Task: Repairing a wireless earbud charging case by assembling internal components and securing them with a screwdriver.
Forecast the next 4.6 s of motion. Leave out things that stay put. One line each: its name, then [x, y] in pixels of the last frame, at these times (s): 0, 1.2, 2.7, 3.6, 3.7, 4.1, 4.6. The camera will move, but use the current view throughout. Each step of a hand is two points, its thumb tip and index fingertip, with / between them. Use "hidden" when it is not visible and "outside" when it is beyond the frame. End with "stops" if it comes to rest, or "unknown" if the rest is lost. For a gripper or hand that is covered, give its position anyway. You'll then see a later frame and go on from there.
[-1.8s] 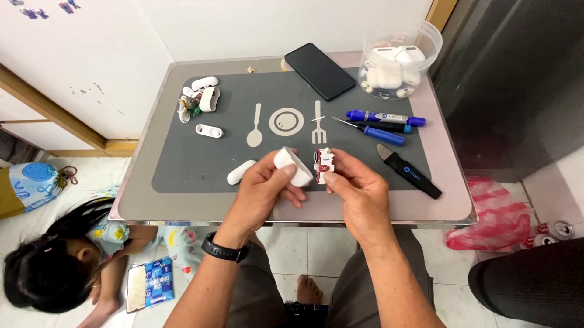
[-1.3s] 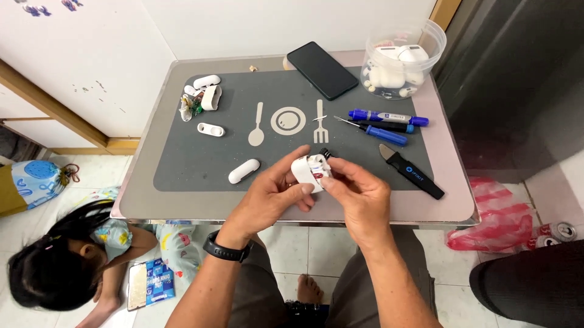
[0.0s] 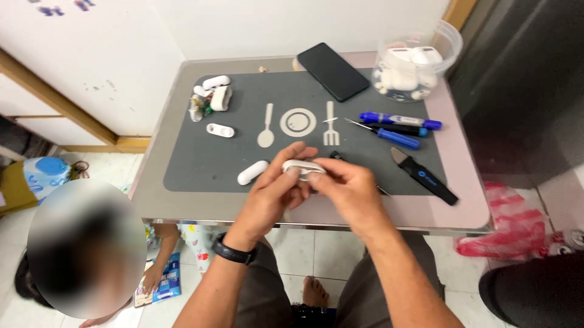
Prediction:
white earbud case body shell: [303, 169] [320, 171] [303, 166] stops
white earbud case lid: [252, 172] [252, 172] [252, 172] [234, 154] [233, 154] [233, 155] [276, 167]
left hand: [295, 169]/[305, 147] [308, 178]/[309, 158] [300, 187]/[290, 164] [223, 146]/[233, 151] [222, 146]/[233, 150] [221, 145]/[234, 152] [261, 161]/[267, 160]
right hand: [306, 175]/[307, 161] [321, 178]/[321, 163] [386, 291]/[363, 297] [337, 159]/[325, 150] [336, 160]/[324, 152] [332, 163]/[321, 155] [308, 177]/[301, 147]

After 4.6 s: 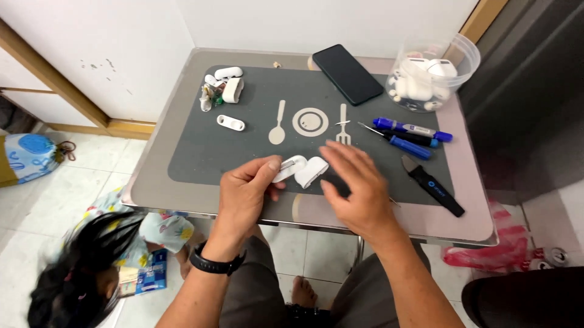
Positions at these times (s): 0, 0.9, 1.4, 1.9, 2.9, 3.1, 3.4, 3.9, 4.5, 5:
white earbud case lid: [289, 168] [284, 157] [287, 163] [339, 157] [345, 169] [352, 165] [361, 159] [352, 166] [364, 165] [351, 176]
thin white plastic lid insert: [231, 123] [231, 123] [231, 123] [231, 123] [309, 161] [318, 162] [336, 163] [353, 153] [361, 160] [363, 167]
left hand: [275, 160]/[280, 159] [274, 161]/[272, 152] [275, 158]/[278, 155] [241, 130]/[249, 114] [301, 169]/[309, 150] [313, 174]/[315, 146] [333, 172]/[326, 144] [340, 160]/[348, 155] [356, 172]/[361, 151] [353, 174]/[350, 157]
right hand: [322, 181]/[319, 149] [306, 179]/[301, 162] [302, 184]/[301, 158] [335, 155]/[340, 145] [337, 176]/[342, 157] [344, 172]/[348, 152] [355, 167]/[356, 145] [345, 171]/[342, 156] [361, 164]/[352, 166] [353, 165]/[351, 160]

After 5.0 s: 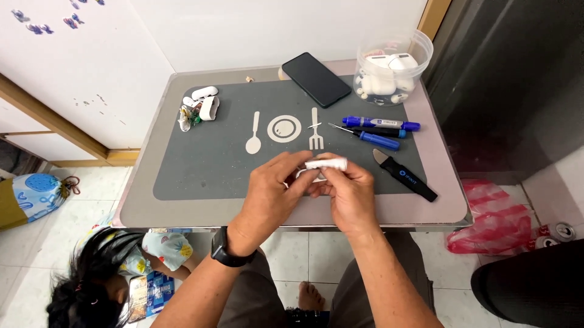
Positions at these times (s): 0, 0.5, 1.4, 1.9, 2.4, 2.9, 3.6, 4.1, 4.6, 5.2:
white earbud case lid: [313, 174] [221, 186] stops
thin white plastic lid insert: [326, 164] [318, 151] [324, 159] [276, 169] [220, 168] [228, 178] [224, 153] [228, 161] [234, 166] [235, 171]
left hand: [316, 172]/[312, 156] [310, 166]/[310, 161] [317, 179]/[315, 172] [271, 191]/[273, 187] [220, 183]/[222, 178] [224, 196]/[227, 188] [218, 168]/[220, 165] [220, 173]/[221, 167] [224, 177]/[228, 173] [214, 166]/[208, 184]
right hand: [320, 164]/[318, 160] [320, 159]/[323, 148] [332, 159]/[330, 156] [318, 161]/[313, 165] [295, 123]/[295, 134] [291, 169]/[286, 167] [306, 169]/[310, 154] [286, 192]/[281, 176] [286, 195]/[284, 179] [284, 197]/[281, 183]

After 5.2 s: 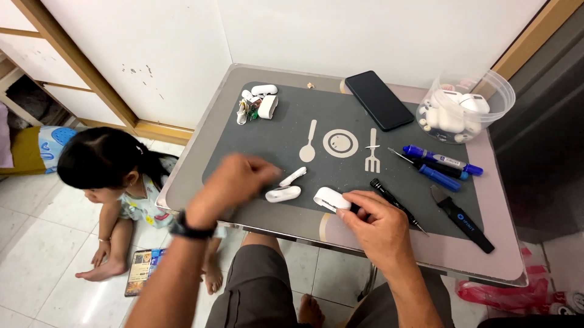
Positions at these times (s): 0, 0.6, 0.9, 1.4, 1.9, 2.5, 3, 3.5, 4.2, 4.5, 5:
white earbud case body shell: [332, 200] [331, 200] [330, 199] [333, 199] [337, 199] [347, 194] [354, 203] [332, 194] [319, 202] [334, 191] [340, 196]
red circuit board assembly: hidden hidden hidden hidden [336, 199] [347, 194] [355, 203] [340, 203] [319, 203] [321, 199] [324, 192]
green circuit board assembly: [246, 111] [235, 104] [239, 106] [234, 113] [240, 114] stops
left hand: [274, 167]/[265, 183] [231, 110]/[236, 103] [230, 114]/[236, 101] [225, 117]/[230, 106] [234, 119]/[230, 116] [304, 194]/[301, 171] [355, 215]/[356, 192] [336, 193]/[328, 168] [320, 180]/[331, 169] [340, 169]/[344, 167] [342, 173]/[349, 173]
right hand: [342, 213]/[341, 199] [342, 211]/[342, 197] [341, 212]/[343, 196] [342, 211]/[343, 193] [350, 202]/[348, 190] [363, 195]/[356, 187] [371, 199]/[362, 186] [413, 213]/[425, 200] [391, 206]/[396, 201] [419, 197]/[423, 189] [431, 174]/[432, 169]

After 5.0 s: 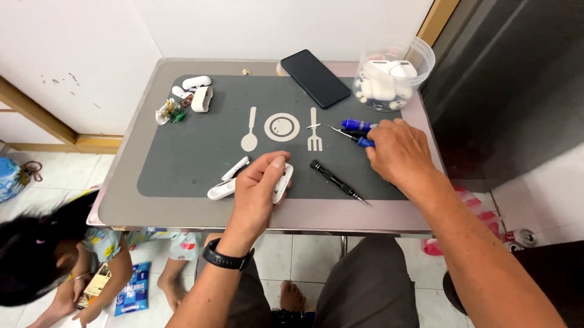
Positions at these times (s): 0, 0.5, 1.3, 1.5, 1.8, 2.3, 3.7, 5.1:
white earbud case body shell: [282, 183] [266, 176] [289, 189] [288, 186] [290, 177] [287, 191] [294, 192] [211, 157]
red circuit board assembly: [263, 183] [265, 176] [289, 189] [289, 185] [292, 177] [289, 191] [316, 194] [306, 192]
blue-handled screwdriver: [364, 141] [328, 200] [344, 183] [346, 178] [341, 172] [346, 184] [342, 156] [342, 156]
left hand: [280, 160]/[288, 158] [255, 150]/[275, 156] [303, 167]/[310, 166] [303, 164]/[312, 165] [300, 154]/[307, 160] [302, 171]/[309, 173] [303, 204]/[309, 184] [302, 200]/[305, 185]
right hand: [371, 146]/[371, 141] [333, 202]/[327, 187] [338, 183]/[329, 179] [342, 185]/[330, 176] [334, 178]/[324, 167] [338, 189]/[328, 181] [316, 203]/[311, 189] [355, 198]/[360, 189]

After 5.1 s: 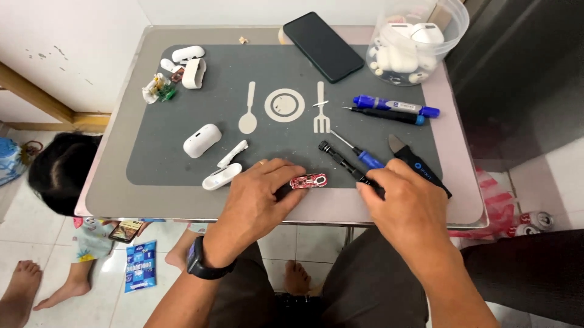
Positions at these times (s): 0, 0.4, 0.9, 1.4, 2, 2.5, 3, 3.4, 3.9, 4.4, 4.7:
red circuit board assembly: [308, 181] [308, 181] [305, 177] [300, 170] [297, 163] [297, 162] [296, 162] [297, 163] [299, 161] [303, 163] [303, 164]
black precision screwdriver: [349, 168] [349, 168] [325, 151] [320, 100] [255, 16] [246, 13] [237, 19] [236, 20] [305, 55] [323, 99] [334, 104]
left hand: [304, 190]/[307, 173] [302, 189]/[307, 171] [301, 188]/[306, 168] [296, 180]/[297, 163] [294, 171]/[293, 156] [295, 167]/[292, 155] [294, 167]/[292, 154] [293, 171]/[293, 157] stops
right hand: [364, 186]/[370, 176] [354, 184]/[363, 172] [336, 166]/[334, 160] [343, 115]/[351, 63] [310, 80]/[310, 55] [292, 73]/[297, 55] [287, 72]/[292, 53] [293, 67]/[298, 43] [346, 84]/[370, 41] [358, 133]/[383, 98] [368, 137]/[397, 104]

